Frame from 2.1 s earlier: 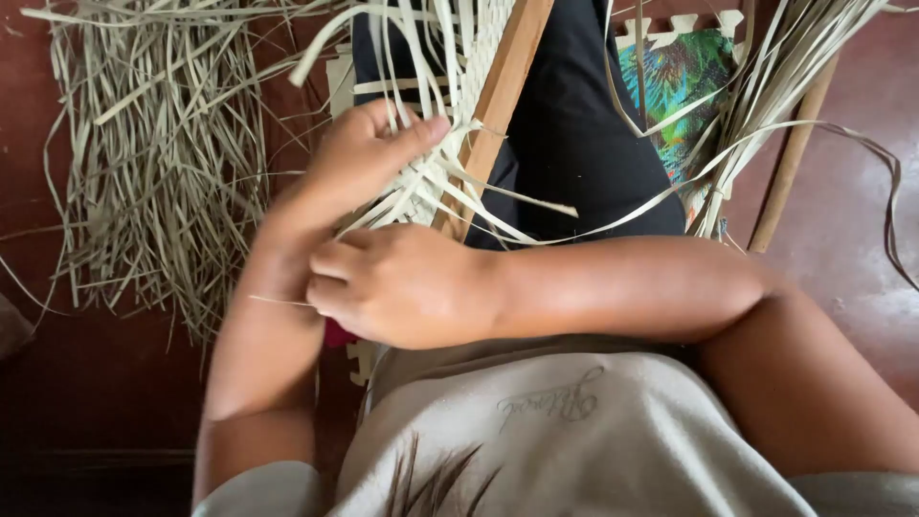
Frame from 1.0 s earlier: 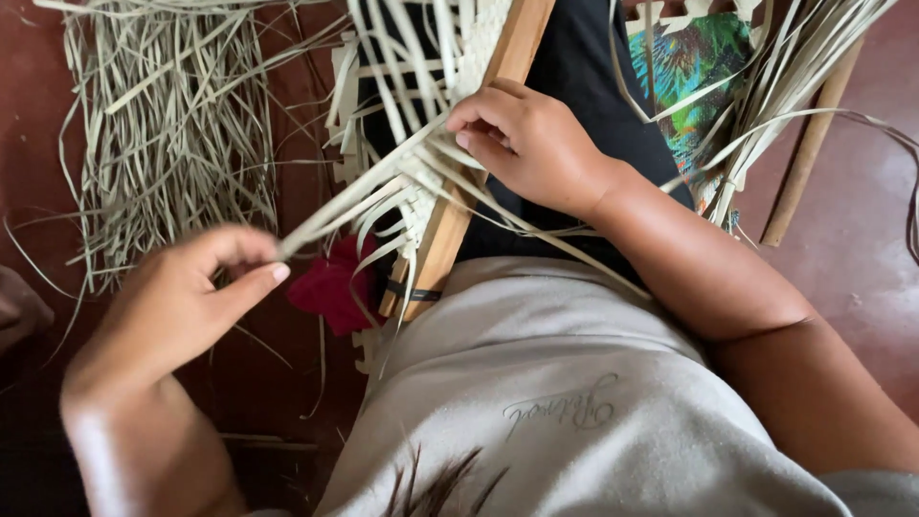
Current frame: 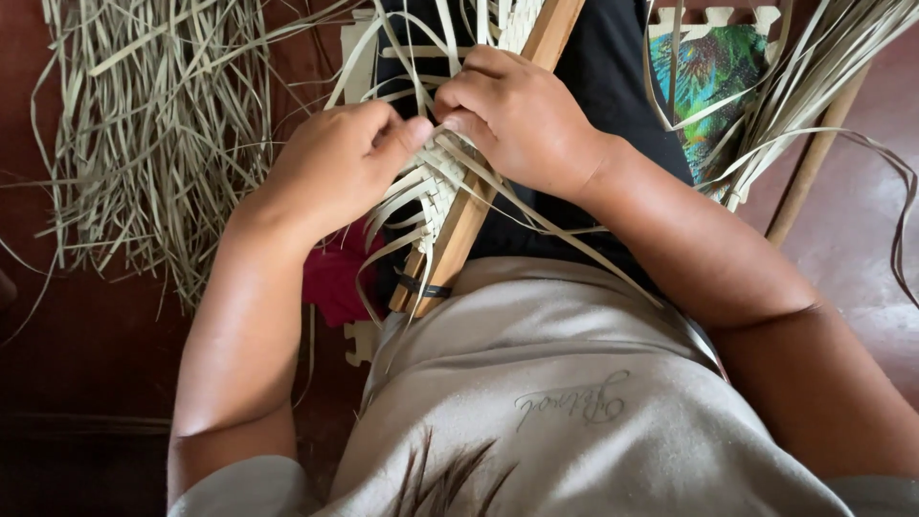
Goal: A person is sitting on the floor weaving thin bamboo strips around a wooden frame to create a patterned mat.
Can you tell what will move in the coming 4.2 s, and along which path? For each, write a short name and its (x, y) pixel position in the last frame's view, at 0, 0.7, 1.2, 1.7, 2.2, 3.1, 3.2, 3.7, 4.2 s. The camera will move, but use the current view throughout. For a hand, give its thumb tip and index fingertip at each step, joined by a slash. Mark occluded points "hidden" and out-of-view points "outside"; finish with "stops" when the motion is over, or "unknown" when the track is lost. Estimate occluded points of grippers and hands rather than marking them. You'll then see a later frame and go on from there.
left hand: (424, 128)/(405, 155) (432, 140)/(422, 156) (420, 144)/(419, 142) (426, 141)/(427, 145) (427, 127)/(430, 138) (426, 138)/(420, 142) (424, 140)/(420, 144) (428, 129)/(433, 133) (450, 119)/(435, 145)
right hand: (446, 112)/(450, 113) (452, 112)/(452, 114) (426, 111)/(432, 107) (437, 178)/(428, 168) (451, 160)/(478, 155) (434, 82)/(451, 81) (433, 93)/(501, 91) (465, 161)/(477, 166) (492, 80)/(505, 93)

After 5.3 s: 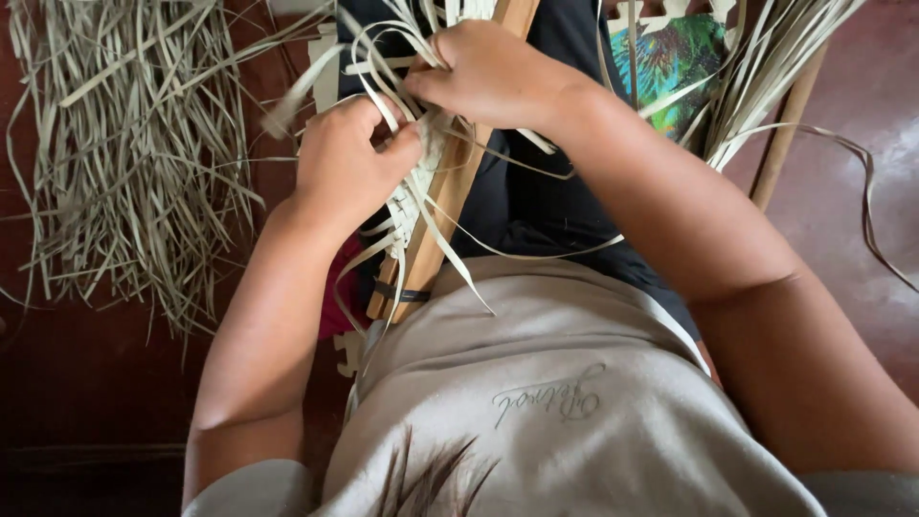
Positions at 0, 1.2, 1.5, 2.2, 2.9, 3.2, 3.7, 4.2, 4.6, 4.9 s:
wooden frame with woven strip mat: (442, 141) (443, 145) (442, 145) (436, 144) (439, 143) (443, 144) (443, 137) (446, 102) (463, 73) (491, 61)
left hand: (412, 127)/(396, 143) (418, 118)/(425, 130) (412, 117)/(412, 124) (432, 116)/(434, 126) (420, 102)/(410, 128) (443, 101)/(442, 120) (425, 98)/(421, 110) (406, 107)/(396, 127) (377, 157)/(370, 163) (367, 182)/(339, 206)
right hand: (406, 80)/(446, 103) (457, 119)/(464, 111) (444, 140)/(452, 135) (387, 30)/(414, 55) (427, 70)/(447, 66) (445, 126)/(466, 129) outside/(572, 128) outside (514, 69)/(508, 13) (484, 131)/(508, 52)

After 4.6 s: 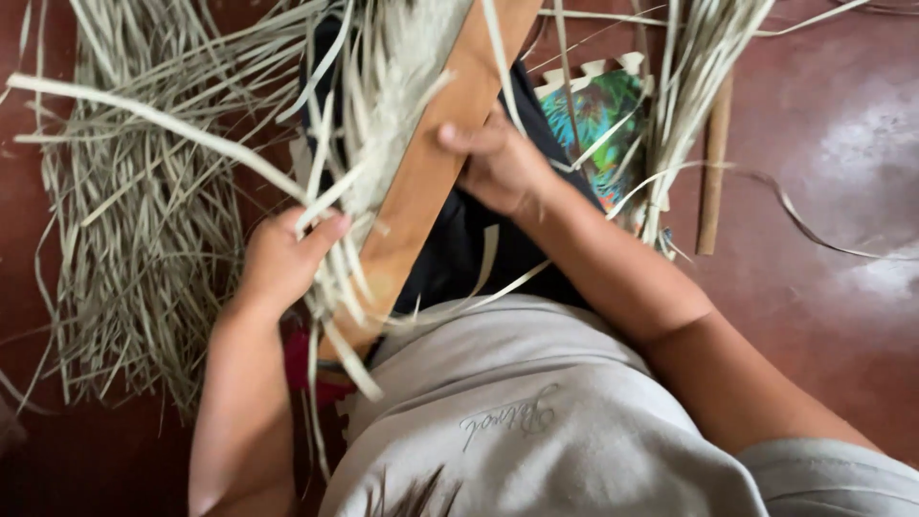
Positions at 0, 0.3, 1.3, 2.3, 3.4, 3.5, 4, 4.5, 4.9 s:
wooden frame with woven strip mat: (405, 144) (428, 131) (400, 188) (399, 213) (402, 202) (396, 198) (394, 207) (398, 217) (398, 225)
left hand: (343, 222)/(340, 228) (339, 244)/(317, 269) (367, 227)/(367, 246) (372, 238)/(369, 240) (378, 242)/(373, 223) (371, 253)/(367, 229) (314, 279)/(314, 291) (274, 429)/(301, 368) (281, 314)/(323, 259)
right hand: (440, 134)/(433, 93) (426, 186)/(439, 122) (437, 127)/(440, 154) (375, 204)/(387, 213) (322, 300)/(311, 305) (298, 315)/(304, 318) (299, 383)/(238, 377) (382, 354)/(372, 352) (356, 242)/(329, 239)

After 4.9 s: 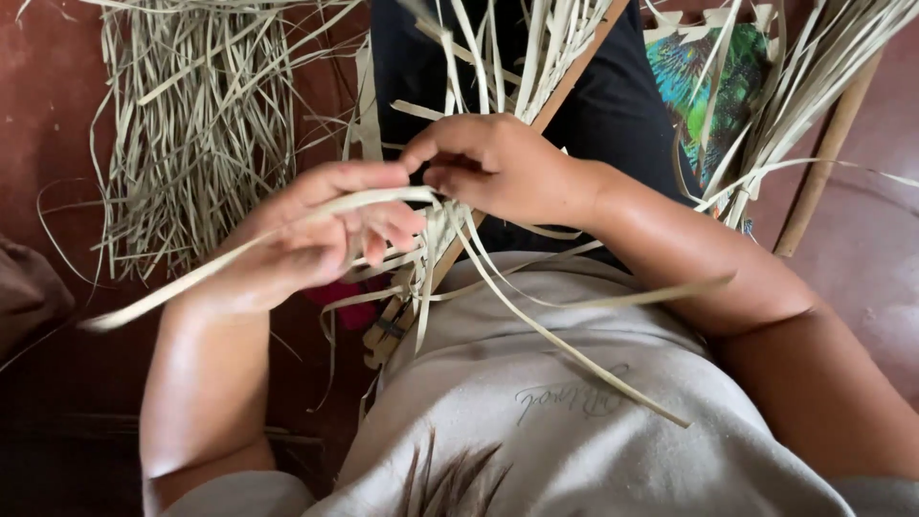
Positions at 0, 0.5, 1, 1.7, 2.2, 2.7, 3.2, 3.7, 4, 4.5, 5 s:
wooden frame with woven strip mat: (488, 165) (478, 172) (486, 174) (472, 149) (469, 152) (467, 156) (466, 157) (465, 154) (463, 160) stops
left hand: (354, 243)/(404, 190) (375, 206)/(357, 180) (370, 237)/(385, 235) (413, 173)/(403, 183) (408, 175)/(412, 170) (418, 181)/(415, 175) (407, 178)/(407, 182) (400, 176)/(400, 190) (409, 175)/(409, 180) (403, 170)/(405, 175) (411, 173)/(420, 178)
right hand: (432, 177)/(405, 168) (412, 189)/(396, 155) (541, 131)/(563, 129) (511, 92)/(540, 91) (509, 94)/(551, 99) (472, 137)/(453, 127) (470, 143)/(451, 123) (394, 129)/(394, 131) (420, 156)/(417, 145) (403, 143)/(428, 148) (427, 187)/(420, 192)

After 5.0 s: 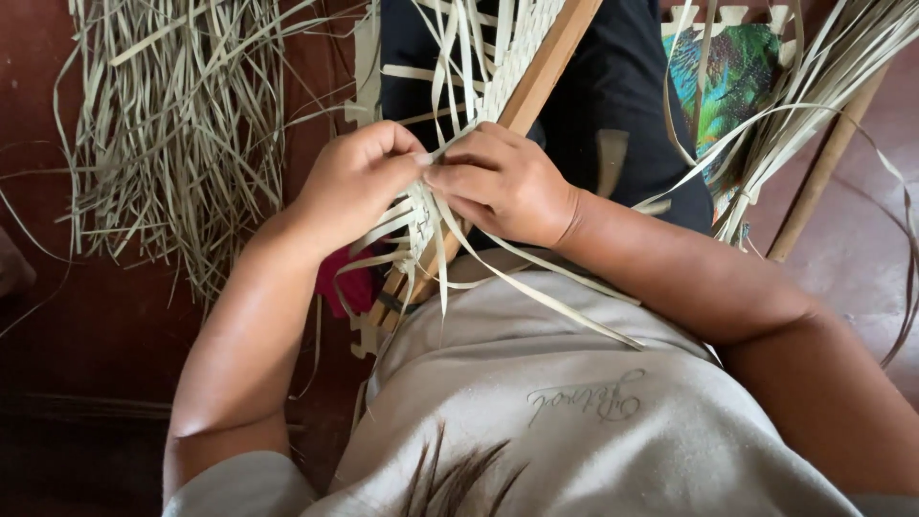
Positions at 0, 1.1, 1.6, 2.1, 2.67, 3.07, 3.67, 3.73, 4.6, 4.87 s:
left hand: (419, 162)/(427, 166) (421, 157)/(419, 159) (424, 148)/(423, 163) (430, 144)/(438, 160) (441, 133)/(421, 163) (440, 134)/(437, 155) (450, 131)/(442, 147) (451, 126)/(445, 142) (458, 124)/(455, 139) (455, 117)/(458, 131)
right hand: (437, 178)/(429, 183) (410, 31)/(426, 44) (439, 129)/(454, 132) (456, 127)/(453, 151) (491, 115)/(486, 103) (454, 156)/(454, 140) (451, 70)/(456, 77) (454, 72)/(460, 82) (467, 157)/(467, 152) (485, 171)/(487, 134)

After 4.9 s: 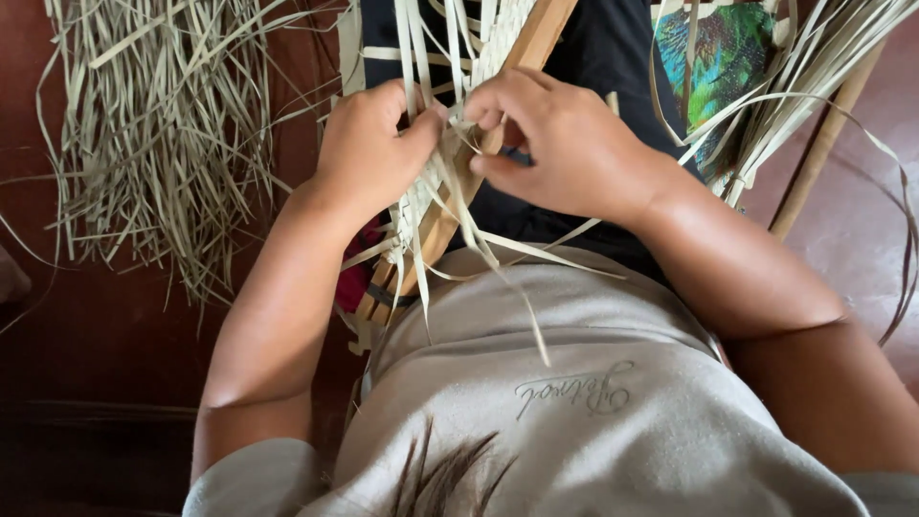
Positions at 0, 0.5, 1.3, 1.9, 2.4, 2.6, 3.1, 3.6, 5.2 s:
left hand: (440, 110)/(443, 125) (442, 111)/(437, 123) (443, 104)/(438, 109) (447, 107)/(415, 135) (458, 104)/(439, 125) (453, 104)/(447, 126) (461, 111)/(443, 120) (467, 111)/(447, 121) (473, 104)/(420, 142)
right hand: (471, 165)/(472, 127) (464, 68)/(484, 94) (467, 81)/(465, 77) (446, 75)/(454, 78) (462, 172)/(465, 151) (648, 77)/(571, 82) (490, 69)/(473, 80) (476, 42)/(503, 47) (508, 15)/(525, 39)

